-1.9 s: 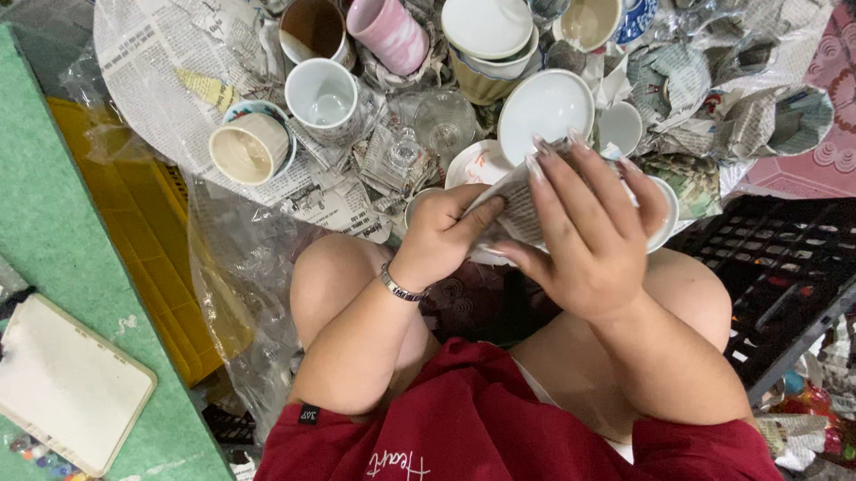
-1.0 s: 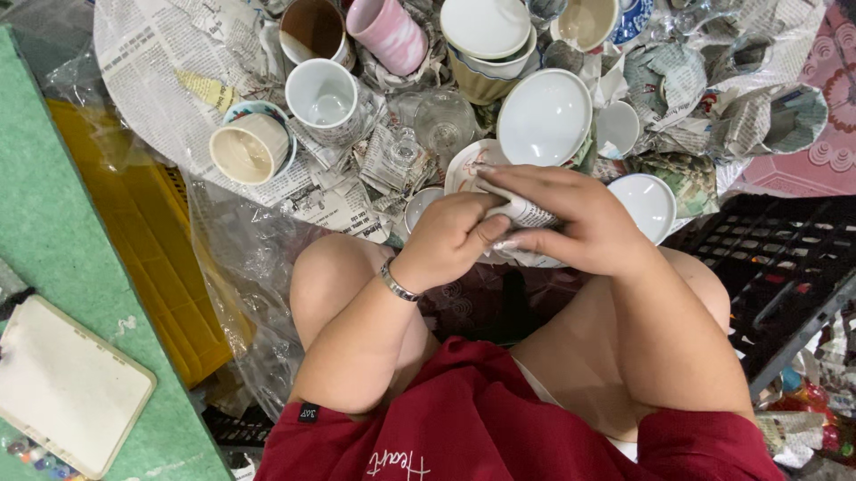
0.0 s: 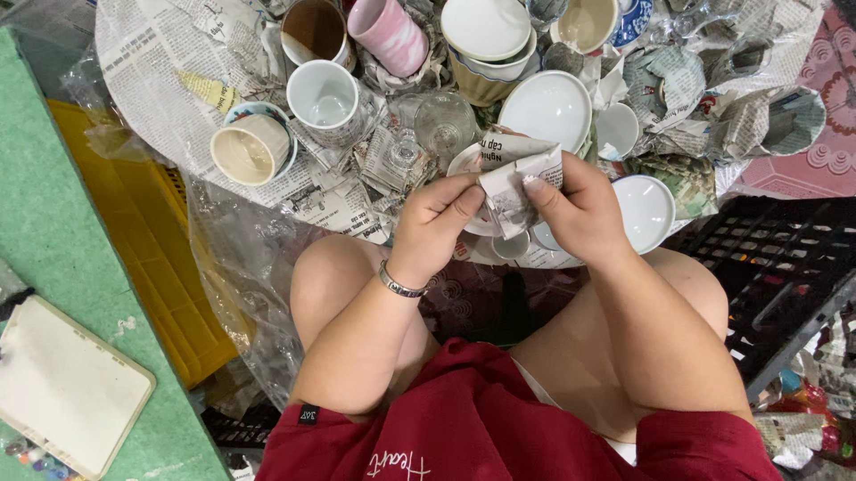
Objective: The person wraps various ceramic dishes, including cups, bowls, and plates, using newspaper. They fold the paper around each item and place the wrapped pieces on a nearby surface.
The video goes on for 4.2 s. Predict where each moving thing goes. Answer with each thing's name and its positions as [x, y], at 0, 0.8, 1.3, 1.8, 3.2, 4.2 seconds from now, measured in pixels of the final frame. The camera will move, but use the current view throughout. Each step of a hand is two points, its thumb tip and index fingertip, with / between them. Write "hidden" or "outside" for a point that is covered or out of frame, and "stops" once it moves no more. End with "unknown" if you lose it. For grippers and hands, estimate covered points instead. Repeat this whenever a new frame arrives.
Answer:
folded newspaper piece: [519, 183] [511, 187] [516, 189] [516, 191] [507, 196] [518, 198]
left hand: [479, 196]/[488, 184] [480, 189]/[500, 131] [483, 199]/[489, 160] [493, 202]/[495, 160] [487, 188]/[482, 177] [520, 237]/[497, 235]
right hand: [530, 182]/[520, 159] [520, 178]/[516, 170] [556, 158]/[526, 161] [555, 151]/[516, 157] [510, 196]/[518, 180] [557, 150]/[558, 156]

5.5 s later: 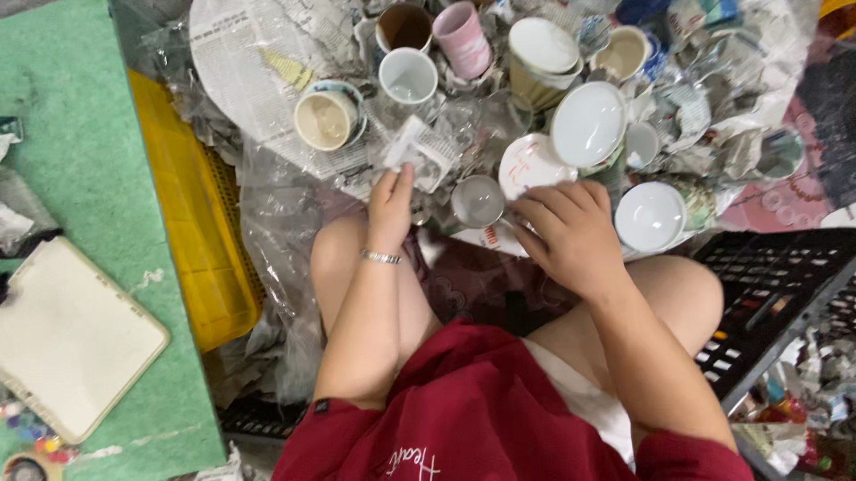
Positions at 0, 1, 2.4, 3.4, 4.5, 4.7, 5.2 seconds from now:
folded newspaper piece: [419, 150] [416, 146] [436, 144] stops
left hand: [409, 163]/[409, 178] [420, 163]/[420, 173] [414, 156]/[418, 154] [399, 168]/[411, 161] [480, 177]/[497, 179] [484, 183]/[500, 183] [468, 186]/[483, 186]
right hand: [515, 227]/[515, 200] [476, 142]/[474, 138] [441, 174]/[442, 169] [455, 206]/[455, 179] [722, 152]/[747, 152] [730, 149]/[738, 157] [728, 150]/[753, 153]

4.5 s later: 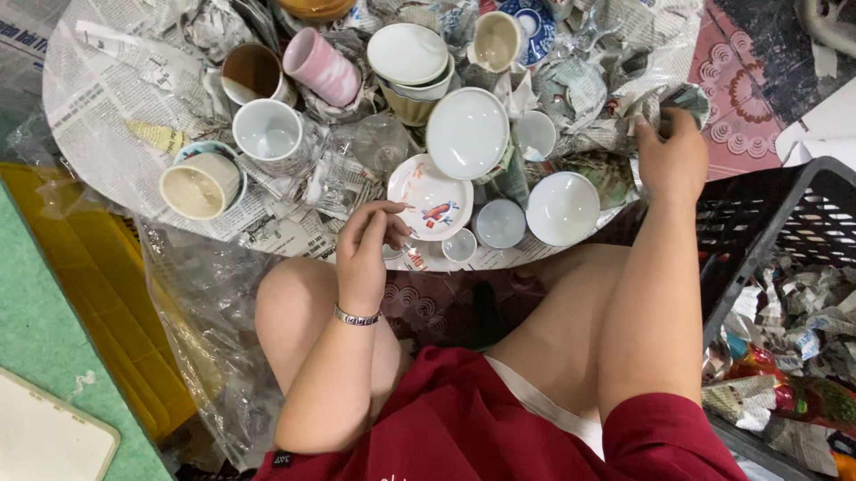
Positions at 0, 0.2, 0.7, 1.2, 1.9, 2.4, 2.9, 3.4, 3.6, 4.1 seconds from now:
crumpled newspaper strip: [645, 118] [648, 114] [650, 111] [633, 142] [624, 136] [565, 170] [419, 299] [443, 269] [437, 287] [426, 306]
left hand: [379, 212]/[398, 209] [384, 217]/[402, 213] [369, 223]/[387, 218] [349, 279]/[354, 268] [311, 297]/[309, 292] [328, 301]/[323, 289] [394, 296]/[398, 278] [443, 327]/[421, 301] [422, 324]/[409, 309] [381, 331]/[374, 320]
right hand: [639, 122]/[666, 116] [648, 117]/[659, 121] [639, 122]/[667, 119] [632, 161]/[649, 157] [601, 153]/[618, 146] [592, 206]/[592, 200] [446, 304]/[442, 281] [456, 262]/[439, 238] [454, 266]/[432, 248] [453, 272]/[426, 264]

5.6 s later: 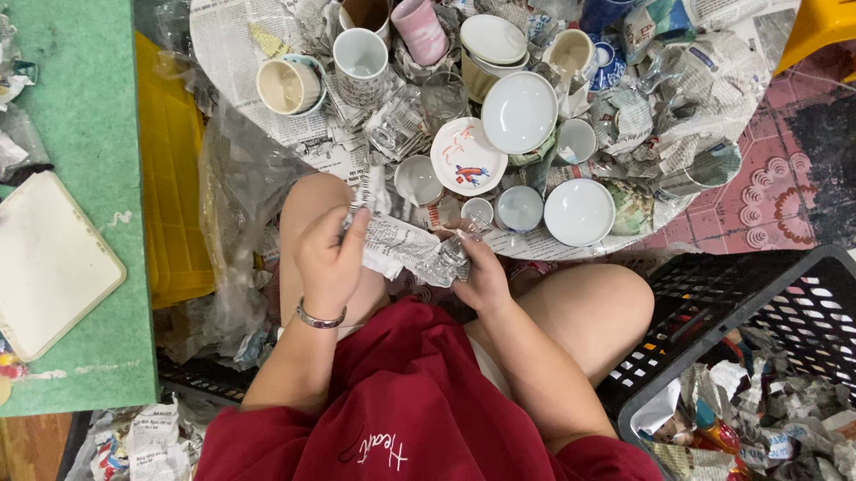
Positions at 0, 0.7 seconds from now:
crumpled newspaper strip: [401, 244] [352, 217]
left hand: [363, 214]/[358, 214] [287, 194]/[293, 185]
right hand: [467, 238]/[453, 226] [472, 228]/[465, 212]

